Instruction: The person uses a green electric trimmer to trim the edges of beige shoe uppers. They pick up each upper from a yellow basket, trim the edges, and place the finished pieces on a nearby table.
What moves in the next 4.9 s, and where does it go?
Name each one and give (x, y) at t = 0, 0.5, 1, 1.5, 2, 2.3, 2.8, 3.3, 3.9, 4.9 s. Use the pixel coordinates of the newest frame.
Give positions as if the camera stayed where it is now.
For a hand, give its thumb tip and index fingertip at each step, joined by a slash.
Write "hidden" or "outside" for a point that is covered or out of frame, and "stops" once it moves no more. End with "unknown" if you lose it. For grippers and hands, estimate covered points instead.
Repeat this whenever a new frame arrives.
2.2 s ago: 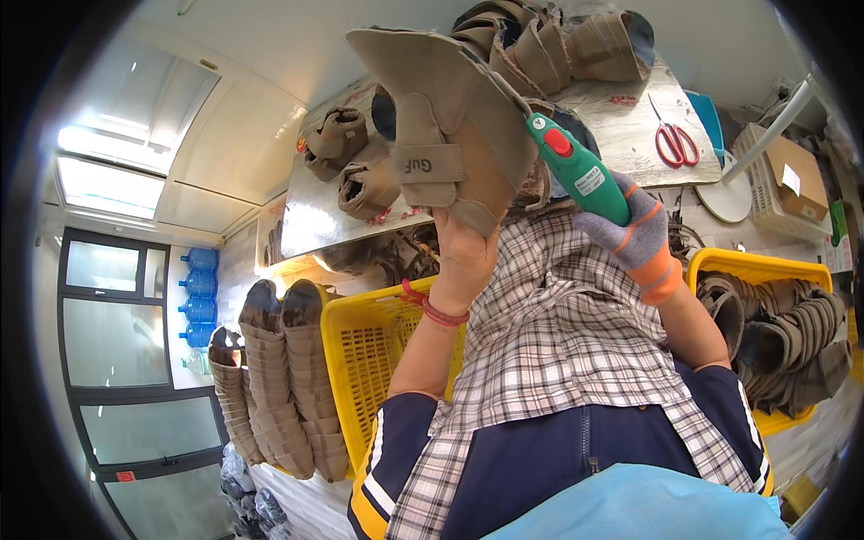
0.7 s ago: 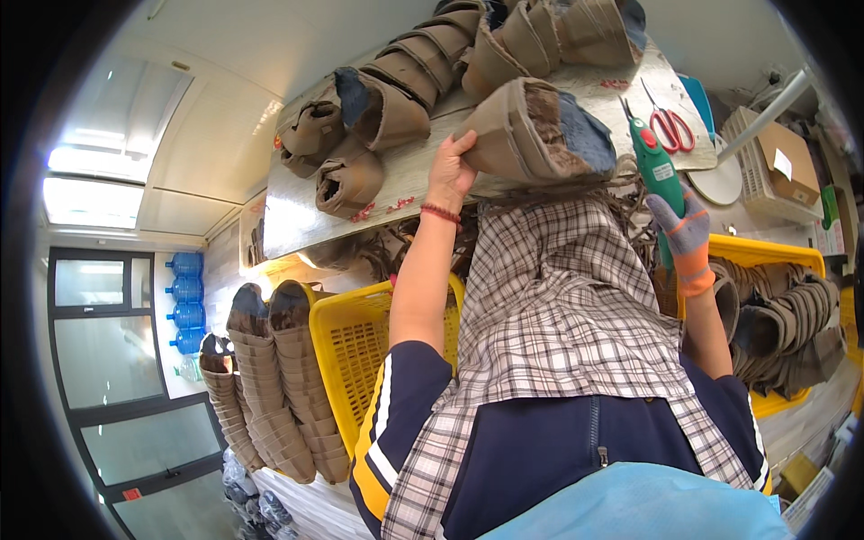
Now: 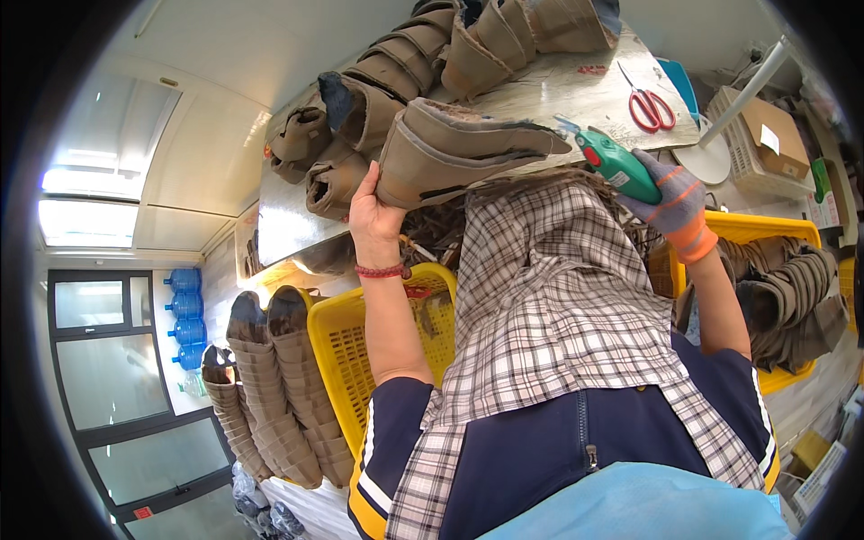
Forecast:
green electric trimmer: (616, 165) (608, 170) (598, 175) (585, 176) (568, 168) (557, 154) (573, 134) (600, 171) (606, 145) (652, 142)
beige shoe upper: (453, 151) (438, 165) (441, 165) (442, 163) (429, 142) (441, 136) (468, 117) (483, 125) (523, 140) (563, 52)
beige shoe upper: (482, 117) (474, 131) (480, 131) (487, 128) (478, 85) (474, 66) hidden hidden hidden (594, 94)
right hand: (626, 199)/(638, 152) (617, 202)/(629, 153) (608, 207)/(616, 159) (598, 211)/(605, 157) (575, 213)/(581, 162) (565, 200)/(567, 156) (573, 161)/(577, 149) (600, 198)/(602, 190) (603, 159)/(602, 170) (646, 158)/(650, 157)

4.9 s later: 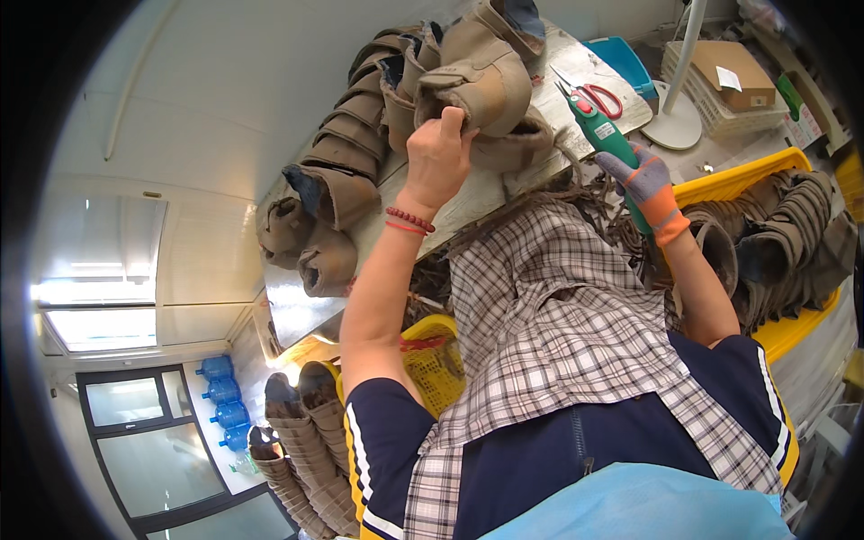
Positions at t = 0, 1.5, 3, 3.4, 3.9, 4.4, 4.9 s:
green electric trimmer: (603, 136) (520, 185) (494, 160) (505, 132) (590, 130) (590, 143) (556, 153)
beige shoe upper: (479, 84) (387, 173) (395, 166) (411, 184) (276, 221) stops
beige shoe upper: hidden (392, 103) (392, 103) (392, 103) (392, 103) (398, 114) (255, 242)
left hand: (470, 127)/(455, 119) (321, 202)/(330, 183) (436, 262)/(441, 246) (441, 280)/(448, 253) (319, 204)/(312, 201) (415, 127)/(406, 133) (298, 217)/(308, 180)
right hand: (601, 157)/(608, 152) (542, 211)/(535, 151) (506, 207)/(506, 165) (516, 173)/(519, 157) (599, 160)/(599, 163) (598, 176)/(600, 168) (564, 192)/(569, 149)

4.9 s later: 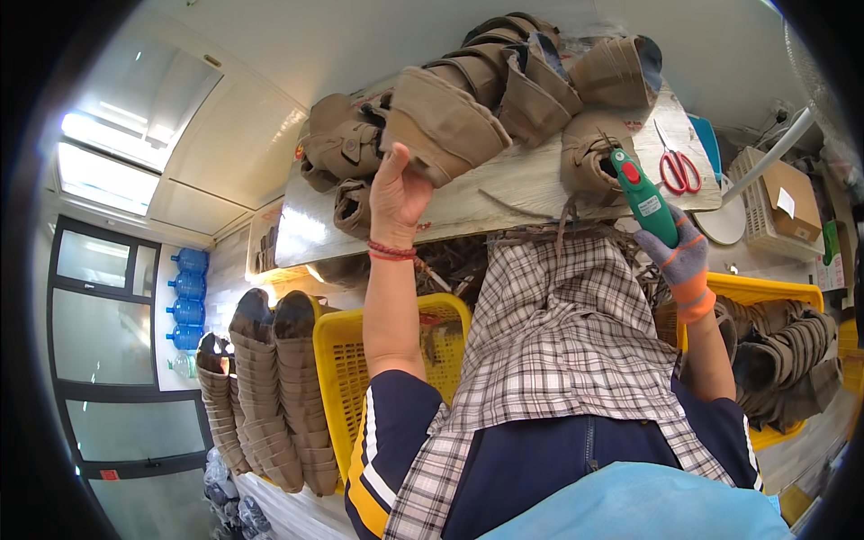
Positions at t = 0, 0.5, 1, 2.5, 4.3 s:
green electric trimmer: (644, 198) (614, 221) (613, 224) (587, 184) (604, 174)
beige shoe upper: (440, 126) (462, 177) (491, 177) (485, 134) (518, 166)
left hand: (398, 139)/(415, 112) (390, 159)/(408, 147) (416, 159)/(434, 148) (502, 208)/(499, 184) (520, 255)/(536, 228)
right hand: (637, 233)/(653, 200) (618, 248)/(640, 200) (617, 253)/(636, 205) (585, 227)/(597, 186) (606, 207)/(602, 191)

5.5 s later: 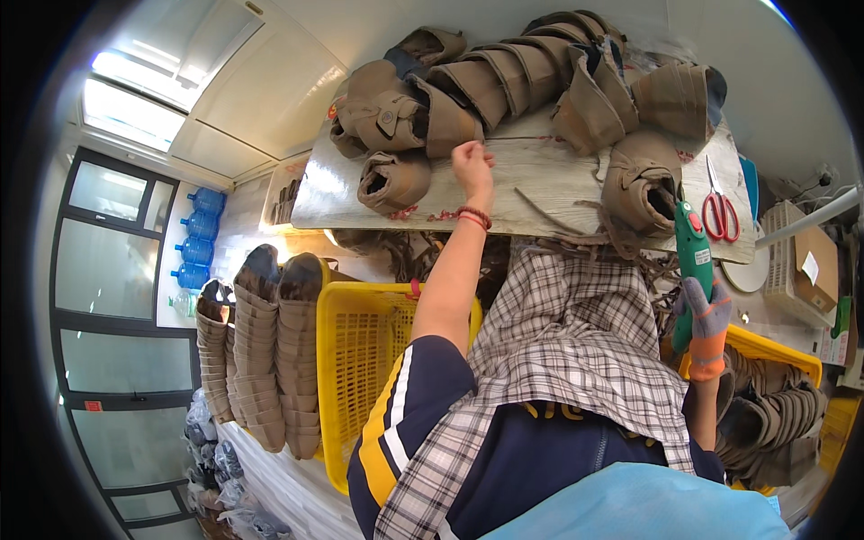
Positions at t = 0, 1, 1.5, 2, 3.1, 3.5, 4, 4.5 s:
green electric trimmer: (693, 254) (680, 263) (680, 263) (660, 271) (636, 277) (620, 266) (613, 244) (628, 224)
beige shoe upper: (471, 92) (506, 177) (534, 189) (518, 197) (548, 215) (538, 203) (535, 191) (539, 179)
left hand: (480, 144)/(473, 141) (474, 199)/(489, 182) (481, 206)/(479, 199) (442, 168)/(473, 161) (471, 189)/(494, 176) (462, 209)/(478, 178) (516, 240)/(517, 211) (536, 259)/(548, 240)
right hand: (688, 279)/(686, 275) (676, 294)/(678, 282) (673, 295)/(677, 281) (654, 299)/(684, 262) (634, 301)/(660, 262) (613, 303)/(641, 252) (603, 292)/(626, 238) (619, 271)/(631, 237)

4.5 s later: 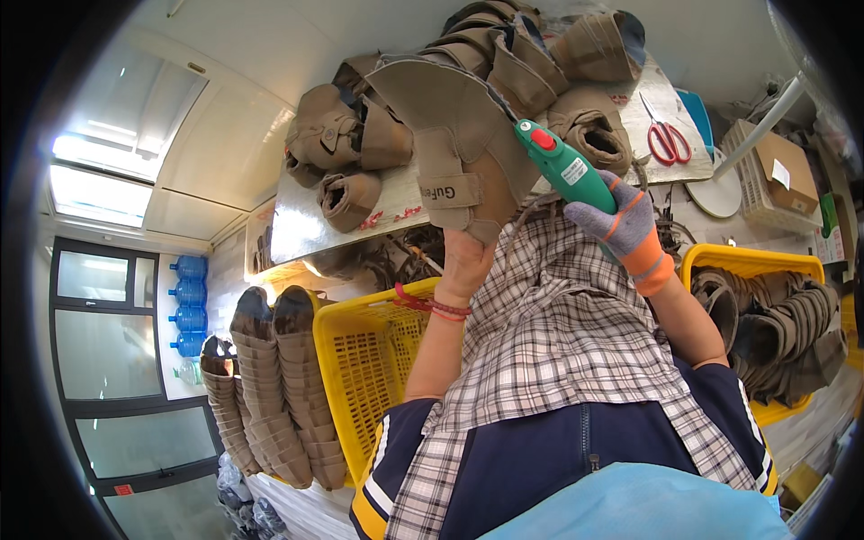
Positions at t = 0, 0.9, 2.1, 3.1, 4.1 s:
green electric trimmer: (564, 166) (635, 159) (621, 182) (594, 217) (559, 184)
beige shoe upper: (462, 146) (400, 101) stops
beige shoe upper: (419, 87) (419, 87) (436, 170) (466, 179) (458, 149)
left hand: (493, 228)/(498, 207) (439, 118)/(431, 114) (417, 207)/(423, 200) (405, 173)/(425, 162) (473, 203)/(464, 175)
right hand: (567, 211)/(574, 179) (636, 189)/(637, 184) (620, 215)/(625, 197) (602, 250)/(615, 198) (563, 231)/(573, 177)

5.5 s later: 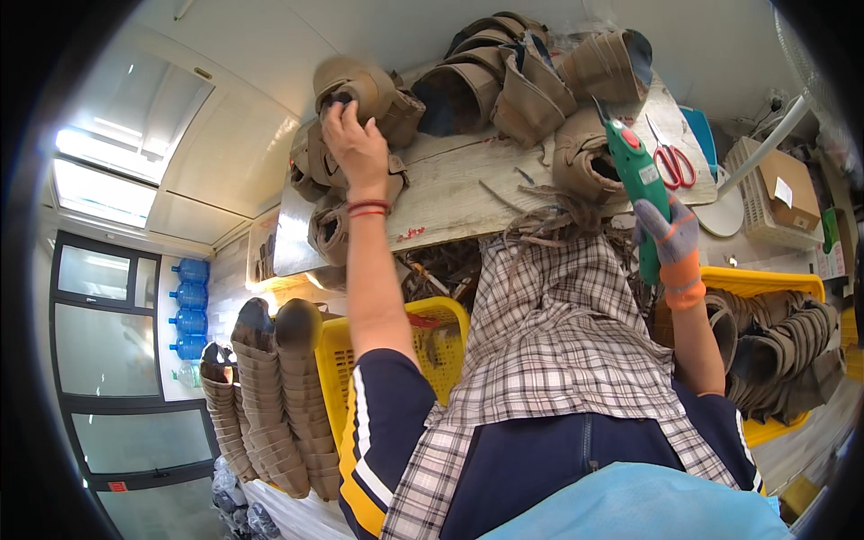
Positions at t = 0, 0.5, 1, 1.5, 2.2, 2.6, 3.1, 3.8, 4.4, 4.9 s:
green electric trimmer: (637, 170) (643, 202) (603, 209) (607, 216) (600, 247) (593, 248) (573, 237) (564, 204) (575, 186) (627, 183)
beige shoe upper: (352, 86) (385, 95) stops
beige shoe upper: (452, 99) (449, 89) (444, 197) (441, 193) (468, 214) (483, 216) (468, 192) (455, 164) (493, 178) (362, 67)
left hand: (376, 124)/(362, 111) (472, 102)/(466, 109) (409, 174)/(402, 173) (400, 215)/(414, 204) (407, 201)/(428, 187) (426, 200)/(452, 187) (436, 214)/(434, 183) (496, 232)/(491, 214) (507, 265)/(520, 241) (387, 112)/(363, 94)
right hand: (637, 202)/(636, 202) (640, 233)/(642, 222) (606, 246)/(611, 225) (607, 250)/(616, 223) (607, 277)/(622, 227) (600, 278)/(613, 228) (578, 275)/(592, 219) (566, 249)/(579, 202) (579, 227)/(582, 200) (626, 218)/(629, 202)

